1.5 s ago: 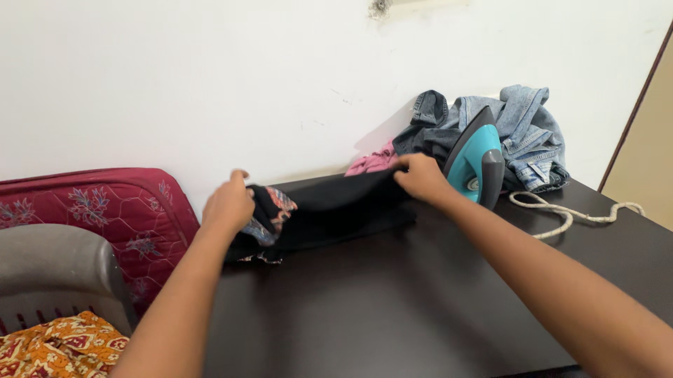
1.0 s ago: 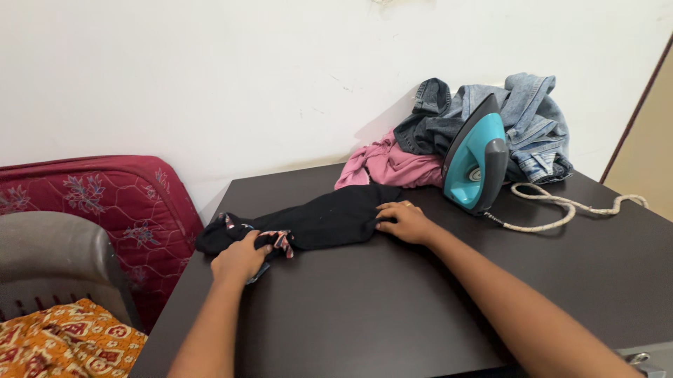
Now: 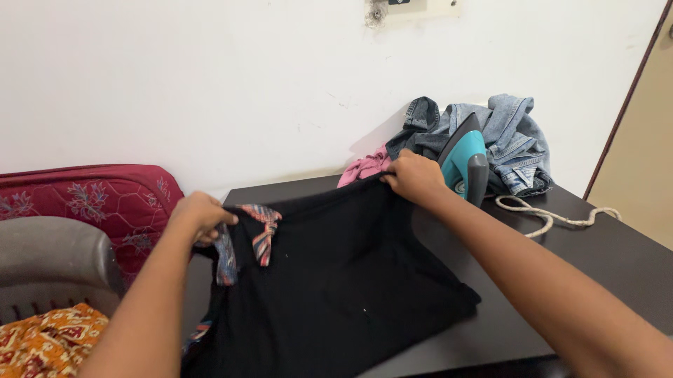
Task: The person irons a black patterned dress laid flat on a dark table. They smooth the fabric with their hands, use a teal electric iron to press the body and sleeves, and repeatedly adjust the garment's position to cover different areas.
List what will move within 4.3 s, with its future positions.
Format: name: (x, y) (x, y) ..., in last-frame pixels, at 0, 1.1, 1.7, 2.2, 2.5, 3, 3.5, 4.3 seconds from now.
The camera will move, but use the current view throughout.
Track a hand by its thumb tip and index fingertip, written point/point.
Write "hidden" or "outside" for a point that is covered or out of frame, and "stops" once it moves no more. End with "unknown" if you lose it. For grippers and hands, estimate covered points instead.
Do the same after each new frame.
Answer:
black patterned dress: (321, 283) (352, 331) (342, 312) (336, 288) (339, 296) (352, 313) (356, 317) (345, 294)
pink garment: (366, 167) (366, 167) (369, 182) (371, 165) (380, 176) stops
left hand: (232, 221)/(222, 223) (321, 345)/(302, 300) (302, 251)/(281, 235) (298, 234)/(274, 216) (277, 223)/(273, 216) (294, 252)/(274, 235) (285, 258)/(260, 260) (298, 225)/(279, 215)
right hand: (383, 181)/(390, 175) (401, 306)/(408, 269) (356, 227)/(367, 213) (344, 156)/(345, 149) (348, 206)/(345, 206) (375, 240)/(382, 227) (367, 249)/(370, 225) (378, 205)/(381, 201)

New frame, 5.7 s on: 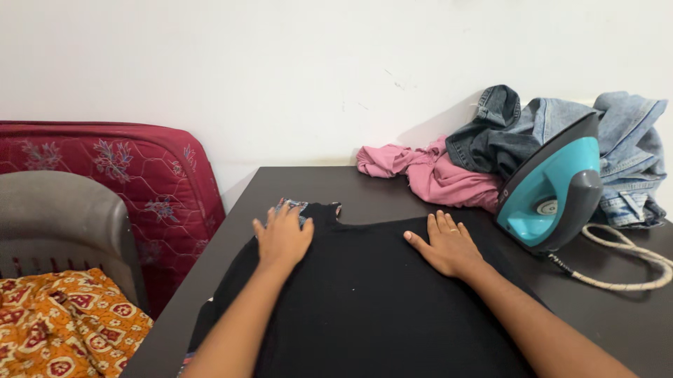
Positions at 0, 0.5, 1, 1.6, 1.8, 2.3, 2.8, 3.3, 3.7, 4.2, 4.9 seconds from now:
teal electric iron: (551, 187) (551, 187) (551, 187) (558, 174) (559, 175) (522, 155) (315, 221) (318, 223) (328, 211) (332, 211) (316, 219)
left hand: (310, 221)/(296, 204) (292, 238)/(272, 221) (278, 235)/(253, 222) (262, 255)/(245, 225) (261, 255)/(244, 229) (250, 251)/(257, 236) (249, 254)/(228, 217) (247, 258)/(236, 216) (245, 256)/(241, 220) (244, 256)/(250, 225) (249, 247)/(249, 232)
right hand: (408, 236)/(434, 213) (412, 231)/(426, 207) (382, 264)/(380, 235) (542, 189)/(593, 181) (549, 194)/(608, 198) (512, 175)/(550, 175) (285, 223)/(300, 190) (295, 221)/(303, 189) (295, 199)/(319, 177) (296, 194)/(320, 176) (292, 223)/(298, 184)

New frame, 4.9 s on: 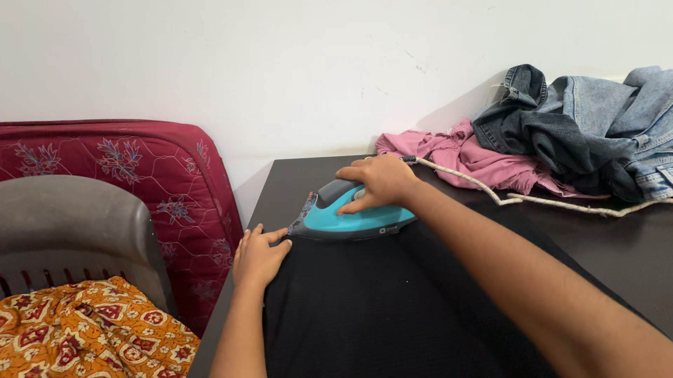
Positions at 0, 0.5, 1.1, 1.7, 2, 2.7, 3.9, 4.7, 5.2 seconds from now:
teal electric iron: (352, 212) (350, 214) (357, 203) (367, 199) (358, 200) (361, 201) (355, 282) (357, 283) (357, 267)
left hand: (288, 243)/(285, 227) (288, 244)/(283, 229) (289, 243)/(284, 227) (290, 242)/(284, 225) (289, 242)/(283, 225) (289, 242)/(284, 226) (284, 251)/(272, 232) (284, 266)/(292, 251) (280, 254)/(288, 235)
right hand: (341, 216)/(341, 176) (341, 217)/(336, 178) (334, 200)/(355, 171) (339, 184)/(366, 163) (339, 198)/(359, 169) (335, 194)/(362, 172) (351, 290)/(341, 238) (356, 293)/(346, 238) (339, 273)/(346, 223)

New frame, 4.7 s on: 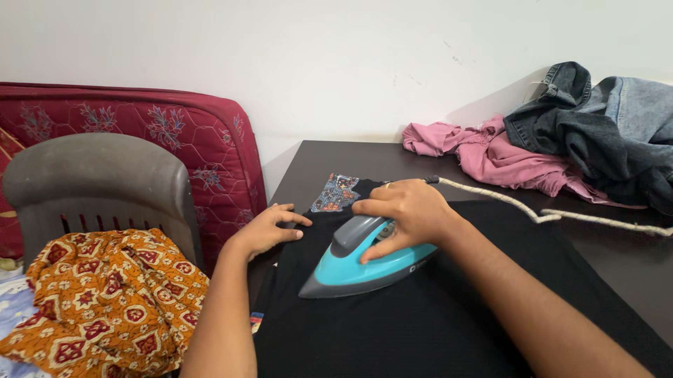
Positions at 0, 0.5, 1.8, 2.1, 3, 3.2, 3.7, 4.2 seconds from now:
teal electric iron: (366, 255) (368, 242) (465, 239) (516, 238) (567, 229) (588, 222) (442, 261) (497, 303)
left hand: (301, 236)/(309, 224) (297, 226)/(306, 210) (316, 220)/(315, 202) (316, 219)/(315, 201) (319, 217)/(317, 199) (328, 218)/(325, 199) (345, 227)/(347, 209) (344, 225)/(346, 208)
right hand: (364, 263)/(361, 213) (351, 244)/(362, 200) (437, 215)/(473, 198) (485, 215)/(522, 194) (534, 209)/(571, 185) (555, 201)/(595, 181) (424, 263)/(441, 218) (503, 295)/(495, 255)

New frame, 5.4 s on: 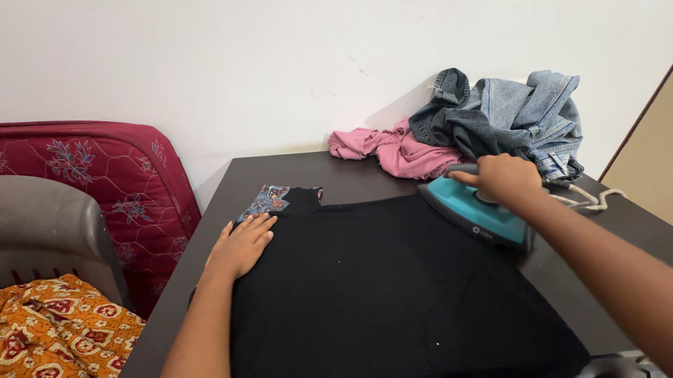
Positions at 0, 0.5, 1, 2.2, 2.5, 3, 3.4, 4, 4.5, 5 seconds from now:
black patterned dress: (363, 289) (363, 289) (363, 289) (333, 224) (325, 217) (348, 217) (355, 224) (361, 229) (363, 225) (357, 232)
teal electric iron: (476, 208) (545, 154) (546, 155) (545, 163) stops
left hand: (269, 232)/(273, 218) (270, 232)/(273, 216) (273, 231)/(277, 216) (258, 165)/(243, 167) (278, 182)/(257, 162) (320, 181)/(323, 171) (440, 201)/(448, 197) (446, 194)/(453, 190) (448, 188)/(454, 183) (248, 218)/(248, 209)
right hand: (447, 178)/(483, 180) (558, 143)/(575, 162) (541, 179)/(577, 176) (381, 162)/(389, 151) (366, 169)/(381, 150) (436, 186)/(433, 182) (454, 204)/(454, 200) (447, 210)/(457, 210) (451, 200)/(460, 210) (444, 203)/(457, 208)

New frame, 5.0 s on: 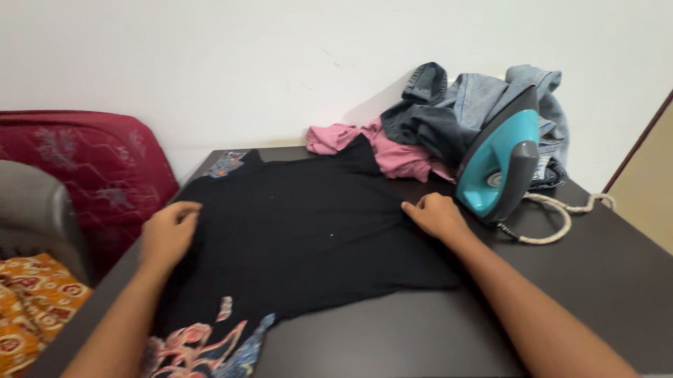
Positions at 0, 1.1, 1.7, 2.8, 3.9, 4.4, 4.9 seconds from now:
black patterned dress: (294, 231) (307, 243) (317, 242) (314, 269) (296, 258) (296, 252) (288, 233)
left hand: (193, 212)/(195, 203) (213, 263)/(214, 241) (308, 324)/(299, 267) (252, 294)/(230, 260) (241, 199)/(232, 196) (235, 183)/(215, 162) (229, 165)/(220, 158)
right hand: (404, 206)/(419, 212) (423, 219)/(443, 213) (447, 245)/(467, 235) (424, 335)/(427, 273) (331, 192)/(338, 184) (354, 169)/(355, 167) (325, 156)/(344, 127)

